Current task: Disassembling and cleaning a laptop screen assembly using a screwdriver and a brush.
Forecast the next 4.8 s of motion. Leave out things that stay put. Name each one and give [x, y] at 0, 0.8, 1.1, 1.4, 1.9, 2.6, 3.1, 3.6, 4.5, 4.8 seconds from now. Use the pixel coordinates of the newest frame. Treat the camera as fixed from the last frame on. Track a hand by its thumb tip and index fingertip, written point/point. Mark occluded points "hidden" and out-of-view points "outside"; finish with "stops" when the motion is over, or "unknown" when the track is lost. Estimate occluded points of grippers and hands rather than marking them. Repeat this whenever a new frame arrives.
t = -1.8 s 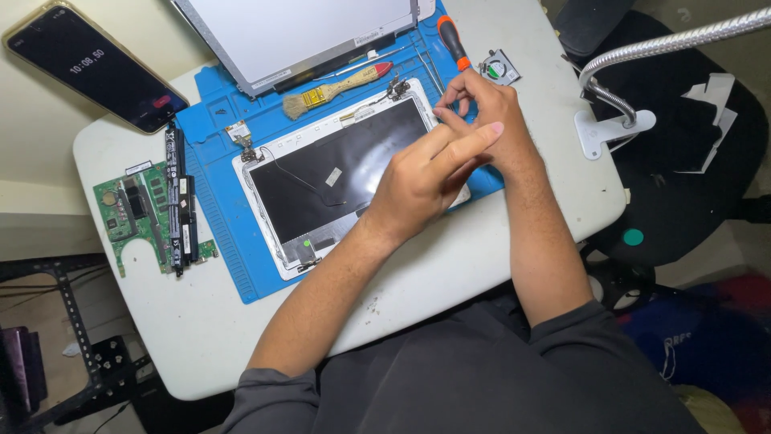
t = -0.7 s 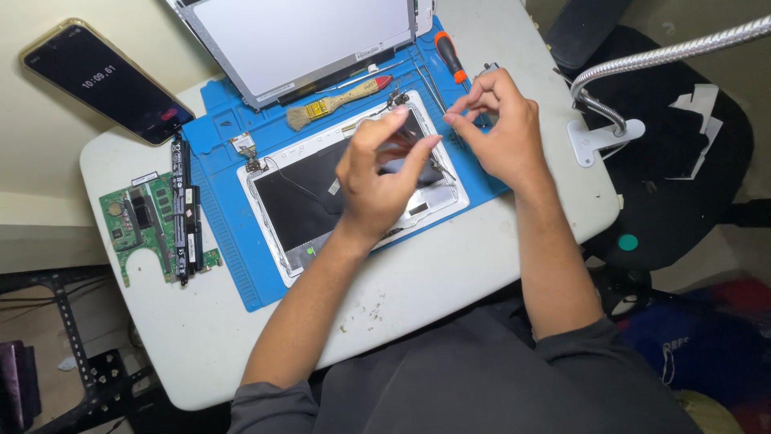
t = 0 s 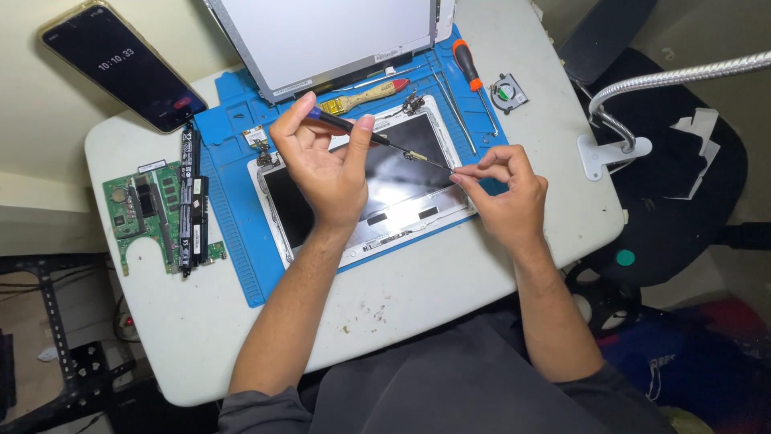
thin black screwdriver with blue cap: [379, 139] [387, 142] [325, 134] [316, 150] [236, 190] [359, 288] stops
metal hinge with long bracket: [272, 206] [272, 206] [272, 206] [272, 206] [272, 206] [272, 206] [272, 206] [277, 209] [254, 196] [268, 223]
left hand: [362, 117]/[304, 92] [368, 119]/[310, 98] [298, 112]/[236, 101] [291, 131]/[237, 127] [181, 192]/[155, 206] [341, 302]/[339, 294] [299, 268]/[289, 260] [308, 259]/[272, 239] [310, 275]/[269, 235] [271, 268]/[268, 241]
right hand: [454, 175]/[480, 167] [452, 176]/[487, 159] [506, 172]/[517, 164] [505, 181]/[512, 172] [499, 172]/[516, 162] [411, 210]/[423, 208] [319, 206]/[317, 192] [253, 145]/[255, 134] [223, 128]/[233, 135] [245, 158]/[245, 149]

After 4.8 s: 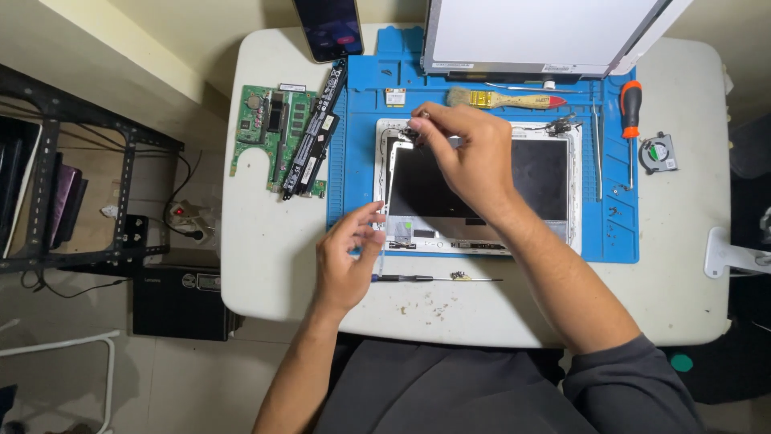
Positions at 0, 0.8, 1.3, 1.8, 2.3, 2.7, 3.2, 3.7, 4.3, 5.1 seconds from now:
wooden brush with red tip: [506, 100] [506, 100] [506, 100] [506, 100] [506, 100] [506, 100] [506, 100] [506, 100] [498, 100] [380, 215]
metal hinge with long bracket: [387, 187] [351, 169] stops
metal hinge with long bracket: [575, 175] [575, 175] [575, 175] [576, 187] [532, 169] [586, 206] [439, 214] [351, 167] [368, 161] [384, 185]
left hand: [378, 229]/[378, 203] [354, 193]/[348, 183] [406, 198]/[401, 182] [452, 230]/[452, 197] [454, 232]/[453, 195] [447, 222]/[450, 194] [423, 248]/[426, 240] [348, 198]/[349, 191] [367, 184]/[354, 179] [367, 225]/[369, 195]
right hand: [410, 120]/[412, 112] [605, 94]/[613, 87] [598, 129]/[601, 110] [565, 115]/[560, 109] [575, 113]/[574, 118] [656, 144]/[640, 150] [452, 171]/[454, 158] [498, 167]/[507, 153] [500, 118]/[500, 89] [396, 203]/[383, 213]

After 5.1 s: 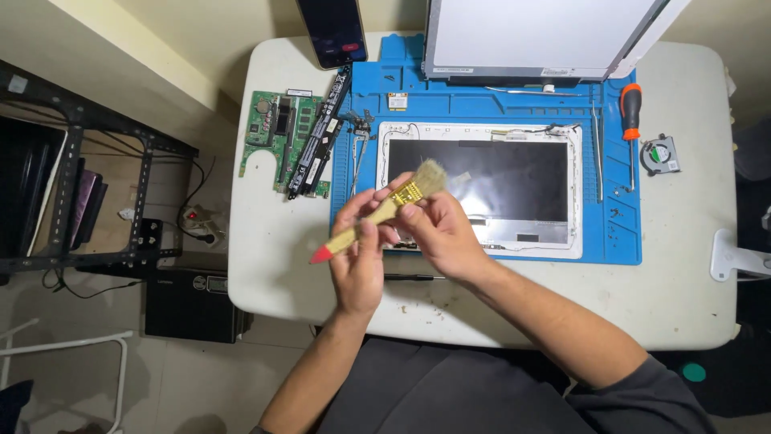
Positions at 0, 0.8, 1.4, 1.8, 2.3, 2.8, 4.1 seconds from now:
wooden brush with red tip: [379, 213] [323, 156] [383, 123] [373, 116] [388, 136] [381, 130] [378, 183]
thin black antenna wire: [422, 151] [420, 127] hidden hidden hidden hidden hidden
left hand: [367, 223]/[370, 194] [328, 144]/[328, 145] [390, 111]/[383, 118] [388, 104]/[381, 112] [397, 131]/[383, 144] [393, 121]/[378, 143] [388, 180]/[377, 192]
right hand: [394, 200]/[381, 210] [443, 156]/[422, 128] [442, 160]/[416, 131] [442, 161]/[415, 132] stops

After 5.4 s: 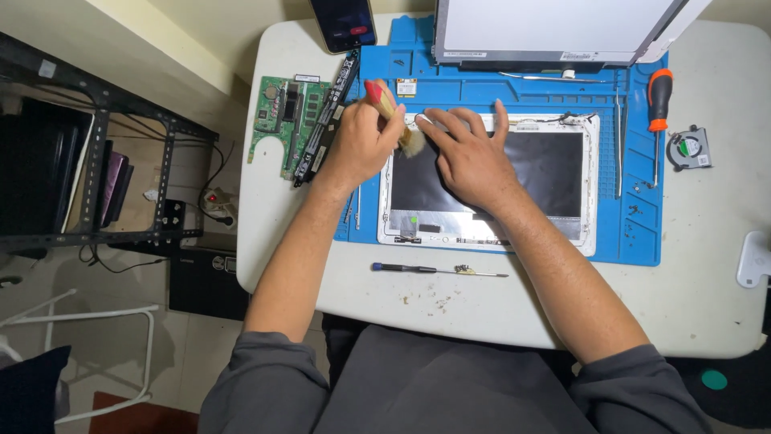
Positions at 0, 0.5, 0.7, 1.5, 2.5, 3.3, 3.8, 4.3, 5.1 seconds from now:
wooden brush with red tip: [393, 117] [387, 99] [380, 99] [395, 128] [371, 175] [367, 126] [404, 150] [399, 126] [383, 142]
thin black antenna wire: hidden hidden hidden hidden hidden hidden [439, 123] [469, 120] [461, 173]
left hand: [401, 107]/[387, 120] [397, 90]/[387, 100] [390, 98]/[373, 108] [402, 126]/[388, 133] [380, 172]/[372, 180] [379, 119]/[371, 127] [422, 143]/[412, 163] [408, 119]/[402, 129] [386, 137]/[379, 149]
right hand: [444, 153]/[418, 121] [445, 154]/[418, 120] [445, 153]/[418, 121] [446, 152]/[418, 123] [444, 152]/[416, 122] [446, 150]/[418, 126] [453, 137]/[445, 104] [482, 132]/[497, 97] [502, 207]/[514, 177]

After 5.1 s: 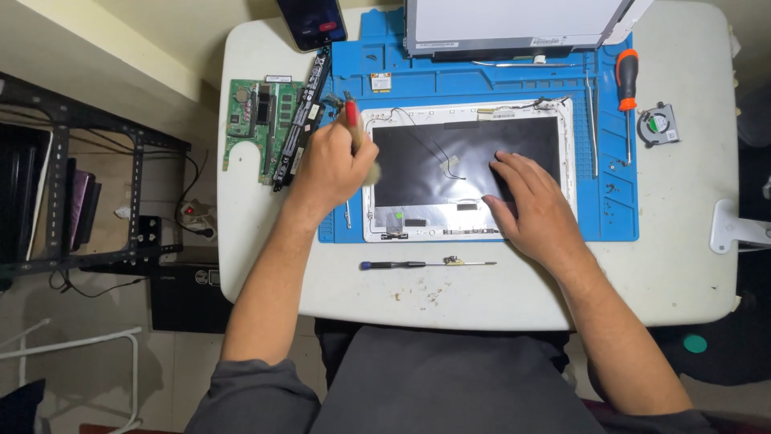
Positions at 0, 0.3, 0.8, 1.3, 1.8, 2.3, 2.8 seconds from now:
wooden brush with red tip: [360, 139] [366, 84] [427, 82] [416, 86] [424, 89] [472, 91] [500, 97]
left hand: [364, 133]/[357, 146] [380, 73]/[371, 83] [438, 72]/[421, 82] [425, 78]/[411, 99] [437, 82]/[414, 106] [489, 88]/[478, 104] [516, 90]/[489, 106]

